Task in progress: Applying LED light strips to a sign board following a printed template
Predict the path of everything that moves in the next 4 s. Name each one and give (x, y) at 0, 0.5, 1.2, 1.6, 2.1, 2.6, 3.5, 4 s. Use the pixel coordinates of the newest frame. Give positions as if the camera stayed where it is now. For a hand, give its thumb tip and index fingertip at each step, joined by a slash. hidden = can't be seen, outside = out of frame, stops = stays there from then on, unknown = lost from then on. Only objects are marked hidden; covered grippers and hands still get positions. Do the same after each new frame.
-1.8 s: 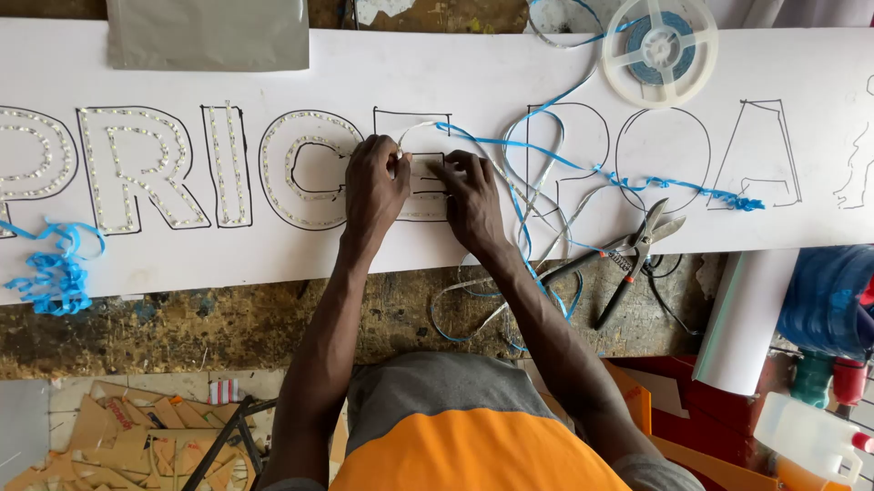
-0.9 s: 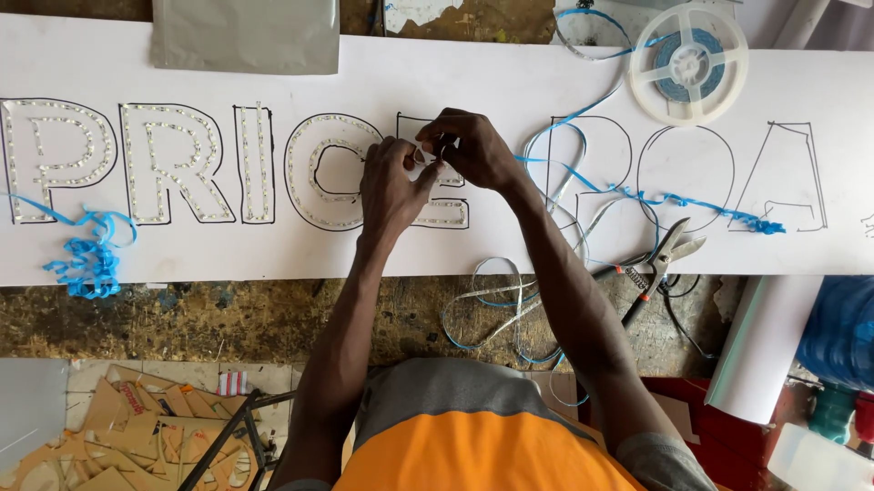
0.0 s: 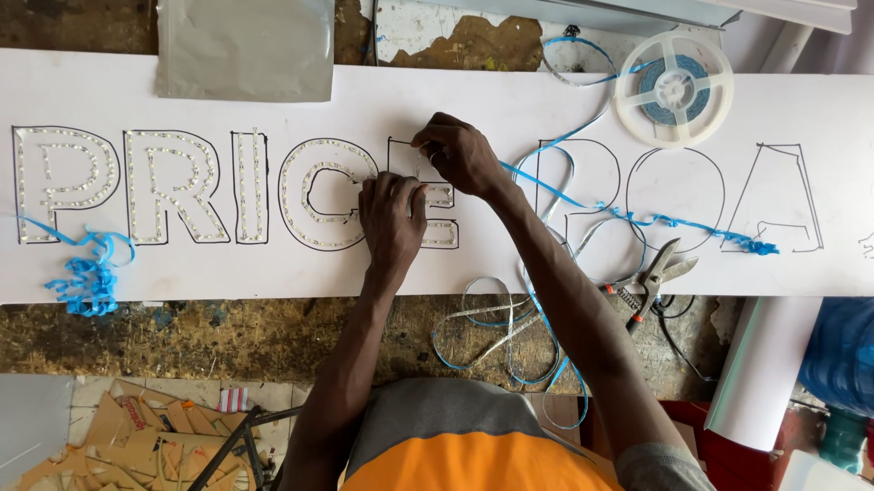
white LED strip with blue peel-off backing: (549, 218) (527, 246) (524, 237) (522, 242) (524, 250) (526, 267) (531, 259) (531, 246)
left hand: (426, 187)/(419, 189) (422, 189)/(416, 191) (416, 168)/(416, 151) (415, 168)/(412, 143) (424, 165)/(421, 147) (417, 163)/(416, 166) (447, 192)/(441, 163) (452, 165)/(456, 162)
right hand: (426, 150)/(415, 148) (430, 160)/(423, 164) (448, 126)/(429, 118) (436, 151)/(423, 143) (450, 150)/(435, 141) (458, 161)/(442, 163) (467, 163)/(463, 159) (468, 153)/(468, 159)

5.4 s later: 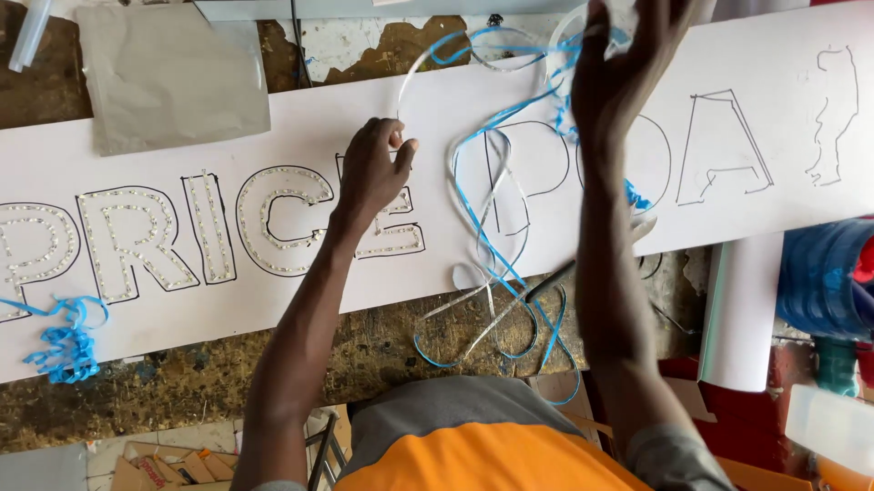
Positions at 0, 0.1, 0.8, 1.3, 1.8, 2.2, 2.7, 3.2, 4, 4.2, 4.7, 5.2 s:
white LED strip with blue peel-off backing: (475, 218) (473, 218) (490, 170) (488, 163) (488, 165) (489, 162) (488, 163) (488, 161) (485, 167) (481, 169) (476, 171) (479, 177)
left hand: (417, 147)/(407, 138) (423, 129)/(411, 118) (388, 129)/(411, 114) (397, 129)/(404, 125) (387, 151)/(383, 151) (382, 156)/(387, 153) (382, 156)/(383, 160) (366, 152)/(340, 155) (346, 161)/(333, 163) (348, 162)/(332, 154) (320, 160)/(314, 162) (333, 184)/(332, 182)
right hand: (581, 31)/(589, 3) (516, 91)/(507, 73) (406, 153)/(416, 133) (425, 158)/(414, 137) (405, 156)/(405, 152) (418, 153)/(403, 147) (418, 157)/(405, 158) (424, 163)/(404, 158) (416, 170)/(403, 164) (392, 174)/(379, 168) (381, 173)/(347, 161) (381, 177)/(345, 164)

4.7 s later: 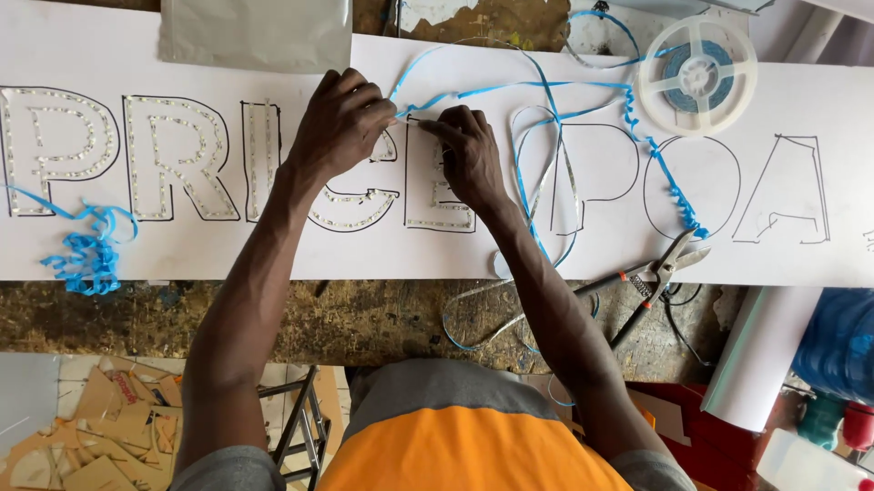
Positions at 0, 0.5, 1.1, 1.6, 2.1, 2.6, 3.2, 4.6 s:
white LED strip with blue peel-off backing: (554, 164) (556, 166) (553, 164) (534, 163) (528, 204) stops
left hand: (396, 116)/(390, 117) (403, 144)/(402, 142) (416, 161)/(413, 149) (411, 167)/(400, 137) (412, 164)/(416, 150) (415, 130)/(417, 134) (396, 117)/(412, 128) (402, 120)/(412, 132)
right hand: (451, 142)/(420, 123) (450, 147)/(418, 126) (432, 114)/(439, 51) (527, 181)/(524, 175) (604, 230)/(648, 205) (425, 167)/(420, 154) (415, 179)/(411, 155) (420, 226)/(414, 205)

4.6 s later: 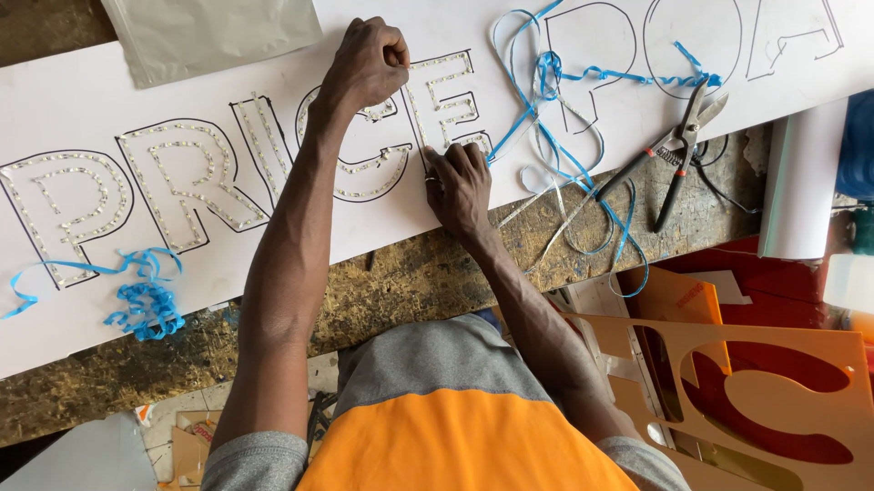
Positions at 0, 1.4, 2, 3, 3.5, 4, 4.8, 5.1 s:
white LED strip with blue peel-off backing: (533, 120) (552, 149) (530, 127) (498, 122) (498, 122) (518, 146) (533, 170) (531, 173)
metal snips with black and orange handles: (687, 132) (687, 132) (687, 132) (692, 131) (708, 49) (528, 101) (518, 141) (510, 141)
left hand: (388, 68)/(402, 76) (423, 150)/(420, 109) (414, 172)/(429, 144) (672, 163)/(678, 138) (665, 118)/(667, 102) (457, 169)/(446, 169) (447, 162)/(449, 158) (447, 160)/(448, 155)
right hand: (439, 170)/(428, 150) (613, 205)/(624, 175) (449, 197)/(444, 179) (697, 174)/(702, 162) (655, 175)/(652, 89) (580, 166)/(550, 146) (567, 157)/(577, 151) (559, 158)/(564, 156)

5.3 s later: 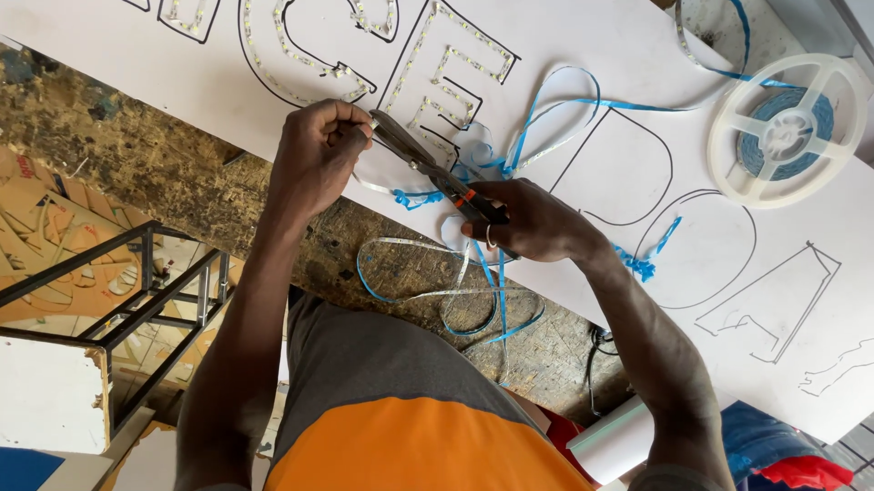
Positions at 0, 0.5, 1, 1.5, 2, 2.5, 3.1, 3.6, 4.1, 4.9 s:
white LED strip with blue peel-off backing: (457, 221) (458, 222) (456, 221) (457, 206) (463, 163) (488, 177) (485, 193) (510, 237) (528, 326) (590, 281)
metal snips with black and orange handles: (437, 175) (436, 172) (434, 170) (474, 175) (506, 201) (536, 320) (548, 341) stops
left hand: (368, 130)/(376, 127) (367, 131)/(375, 126) (366, 131)/(374, 127) (381, 114)/(349, 99) (367, 129)/(349, 117) (443, 176)/(449, 138) (384, 217)/(382, 207) (363, 213)/(359, 205) (414, 270)/(412, 248) (516, 284)/(498, 258)
right hand: (470, 232)/(469, 230) (465, 225)/(460, 215) (470, 228)/(457, 207) (487, 246)/(482, 243) (477, 275)/(479, 242) (534, 361)/(571, 331) (509, 365)/(548, 313) (585, 265)/(613, 251) (403, 279)/(415, 240) (657, 333)/(677, 294)

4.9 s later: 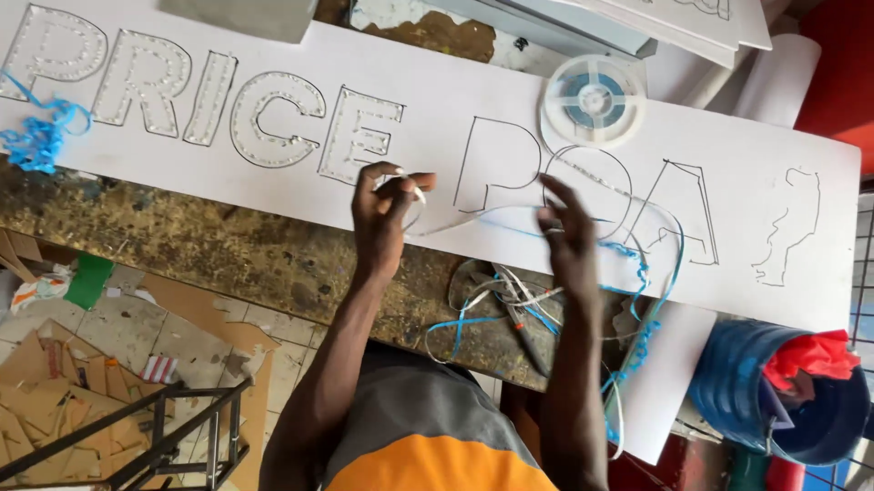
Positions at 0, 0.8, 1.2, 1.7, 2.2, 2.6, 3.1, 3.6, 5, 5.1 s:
white LED strip with blue peel-off backing: (512, 232) (521, 218) (528, 254) (529, 197) (540, 217) (514, 226) (515, 222) (513, 219) (518, 216) (518, 212)
left hand: (410, 182)/(395, 174) (463, 176)/(460, 173) (424, 182)/(421, 153) (459, 180)/(463, 177) (483, 150)/(490, 141) (468, 165)/(476, 149) (472, 185)/(481, 171) (480, 188)/(485, 168) (508, 214)/(508, 173) (510, 215)/(509, 173)
right hand: (542, 210)/(542, 180) (561, 232)/(560, 216) (618, 268)/(621, 245) (457, 217)/(446, 203) (480, 194)/(476, 181) (529, 189)/(522, 189) (536, 190)/(525, 188) (534, 189)/(522, 185) (541, 181)/(550, 182) (539, 176)/(549, 179)

